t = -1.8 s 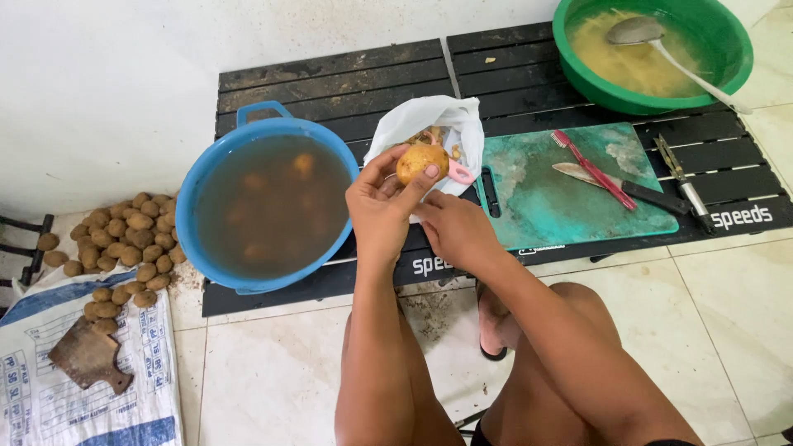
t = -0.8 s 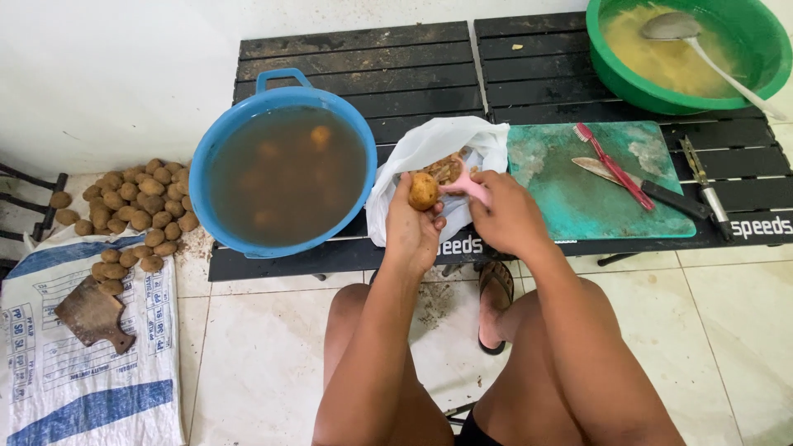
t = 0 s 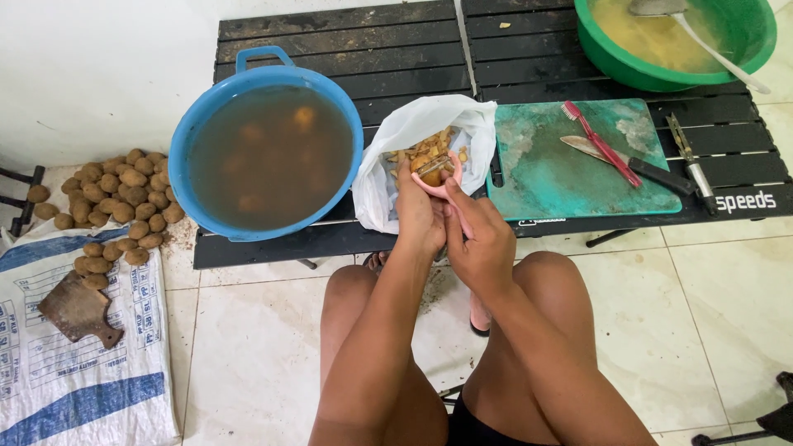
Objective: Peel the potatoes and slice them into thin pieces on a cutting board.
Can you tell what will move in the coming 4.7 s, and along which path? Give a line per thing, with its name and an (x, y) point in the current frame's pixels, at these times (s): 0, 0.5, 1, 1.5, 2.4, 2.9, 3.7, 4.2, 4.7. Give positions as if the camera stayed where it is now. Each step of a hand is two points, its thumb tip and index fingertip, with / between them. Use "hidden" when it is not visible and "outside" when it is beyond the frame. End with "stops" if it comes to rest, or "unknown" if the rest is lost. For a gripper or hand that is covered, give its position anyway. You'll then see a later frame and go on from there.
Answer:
left hand: (407, 156)/(430, 170) (415, 158)/(436, 174) (422, 160)/(442, 174) (423, 161)/(443, 171) (416, 142)/(436, 153) (415, 145)/(420, 146) (408, 144)/(424, 152) (397, 141)/(413, 156) (408, 125)/(435, 141)
right hand: (451, 210)/(448, 185) (448, 202)/(446, 182) (448, 199)/(448, 183) (448, 197)/(448, 182) (457, 203)/(457, 181) (455, 200)/(456, 181) (445, 196)/(440, 179) stops

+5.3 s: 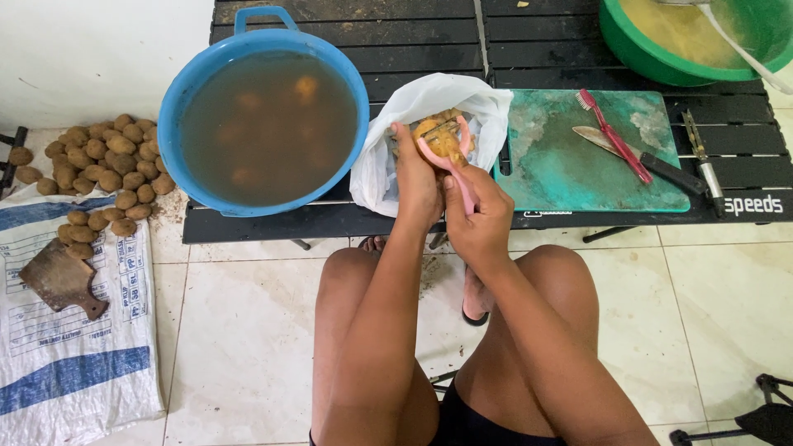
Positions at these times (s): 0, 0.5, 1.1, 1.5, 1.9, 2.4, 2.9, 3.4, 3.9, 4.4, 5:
pink Y-shaped peeler: (454, 165) (451, 158) (463, 148) (465, 149) (450, 165) (448, 163) (448, 161) (450, 158) (452, 160) (460, 156) (451, 160)
left hand: (399, 108)/(435, 122) (414, 122)/(439, 137) (403, 109)/(420, 128) (408, 120)/(436, 130) (411, 123)/(436, 118) (415, 126)/(441, 128) (415, 130)/(437, 129) (408, 124)/(429, 119) (401, 123)/(423, 117) (409, 117)/(433, 116) (396, 115)/(409, 108)
right hand: (450, 175)/(449, 171) (457, 170)/(452, 166) (475, 147)/(467, 140) (478, 168)/(470, 146) (454, 179)/(453, 157) (452, 177)/(451, 157) (452, 177)/(450, 161) (453, 172)/(451, 157) (456, 176)/(456, 163) (462, 171)/(462, 157) (453, 178)/(453, 164)

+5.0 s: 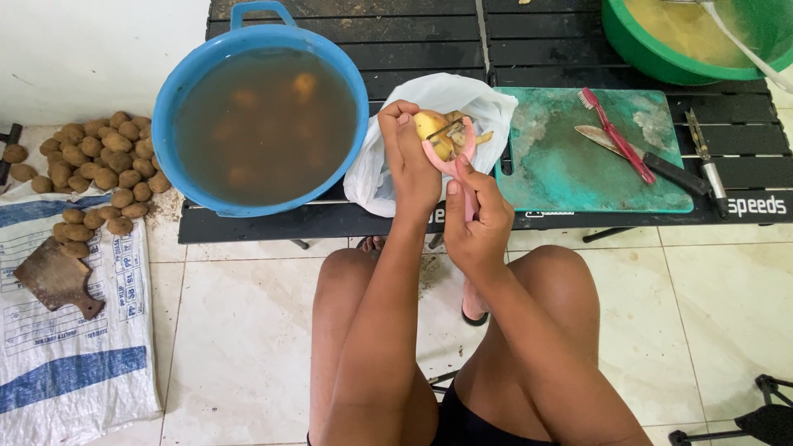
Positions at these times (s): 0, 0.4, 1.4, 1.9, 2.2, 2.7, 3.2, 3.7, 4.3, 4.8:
pink Y-shaped peeler: (456, 166) (456, 156) (454, 148) (464, 145) (451, 173) (450, 173) (459, 168) (461, 169) (459, 163) (461, 155)
left hand: (400, 120)/(413, 112) (405, 117)/(415, 112) (407, 119)/(427, 121) (403, 104)/(442, 112) (399, 112)/(438, 110) (414, 120)/(450, 124) (405, 111)/(440, 117) (411, 112)/(441, 118) (388, 128)/(419, 108) (399, 127)/(427, 109)
right hand: (458, 185)/(458, 170) (461, 168)/(459, 153) (461, 161)/(454, 146) (476, 164)/(469, 147) (456, 188)/(454, 167) (454, 188)/(449, 168) (460, 184)/(456, 161) (464, 183)/(461, 160) (464, 182)/(462, 165) (470, 171)/(464, 152)

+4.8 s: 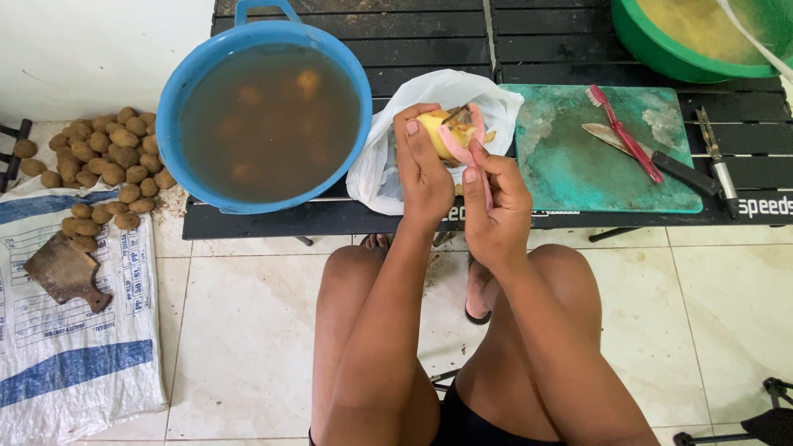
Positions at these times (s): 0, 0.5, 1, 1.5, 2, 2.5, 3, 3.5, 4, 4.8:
pink Y-shaped peeler: (467, 154) (460, 155) (455, 148) (450, 153) (453, 141) (470, 145) (471, 158) (451, 171) (455, 170) (462, 166)
left hand: (404, 125)/(433, 107) (400, 115)/(424, 117) (398, 105)/(427, 95) (392, 111)/(412, 123) (407, 108)/(424, 127) (409, 114)/(426, 137) (402, 104)/(439, 109) (416, 110)/(452, 122) (418, 106)/(458, 119) (426, 109)/(443, 115)
right hand: (476, 170)/(470, 151) (462, 172)/(458, 159) (463, 162)/(456, 157) (456, 164)/(445, 167) (465, 157)/(455, 142) (479, 148)/(473, 141) (477, 174)/(474, 150) (451, 185)/(448, 162) (456, 184)/(451, 164) (464, 181)/(456, 160)

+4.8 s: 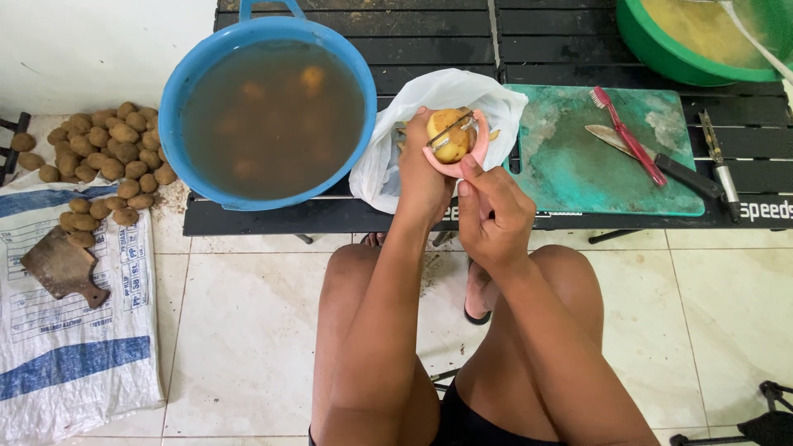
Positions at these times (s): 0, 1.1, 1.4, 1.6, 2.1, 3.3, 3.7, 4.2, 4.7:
potato: (449, 134) (424, 137) (419, 141) (421, 138) (424, 136) (419, 131) (426, 128) (428, 130) (439, 134)
pink Y-shaped peeler: (465, 167) (444, 174) (440, 176) (445, 173) (445, 163) (462, 142) (452, 164) (452, 166) (460, 164)
left hand: (430, 109)/(446, 115) (402, 104)/(433, 107) (395, 110)/(429, 118) (400, 113)/(426, 118) (396, 116)/(421, 114) (401, 112)/(425, 104) (403, 106)/(437, 109) stops
right hand: (467, 182)/(459, 161) (447, 189)/(439, 167) (444, 191)/(438, 169) (448, 188)/(442, 167) (450, 176)/(444, 161) (474, 160)/(472, 135) (456, 177)/(451, 159) (454, 180)/(448, 159) (463, 178)/(457, 156)

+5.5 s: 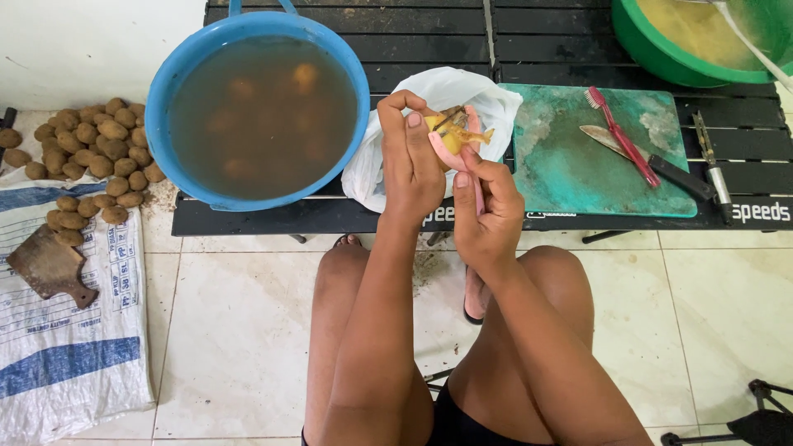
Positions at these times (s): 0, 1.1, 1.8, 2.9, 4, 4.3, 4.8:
potato: (442, 134) (416, 128) (427, 135) (438, 141) (421, 131) (434, 125) (438, 125)
pink Y-shaped peeler: (462, 159) (452, 164) (452, 161) (471, 147) (442, 175) (456, 169) (461, 165)
left hand: (404, 114)/(418, 103) (363, 101)/(439, 109) (377, 111)/(437, 121) (401, 110)/(451, 119) (397, 103)/(431, 111) (413, 100)/(445, 97) (412, 109)/(446, 102)
right hand: (468, 173)/(463, 156) (453, 179)/(454, 156) (456, 174)/(453, 152) (476, 146)/(472, 146) (441, 187)/(437, 166) (457, 182)/(452, 160) (463, 178)/(461, 155)

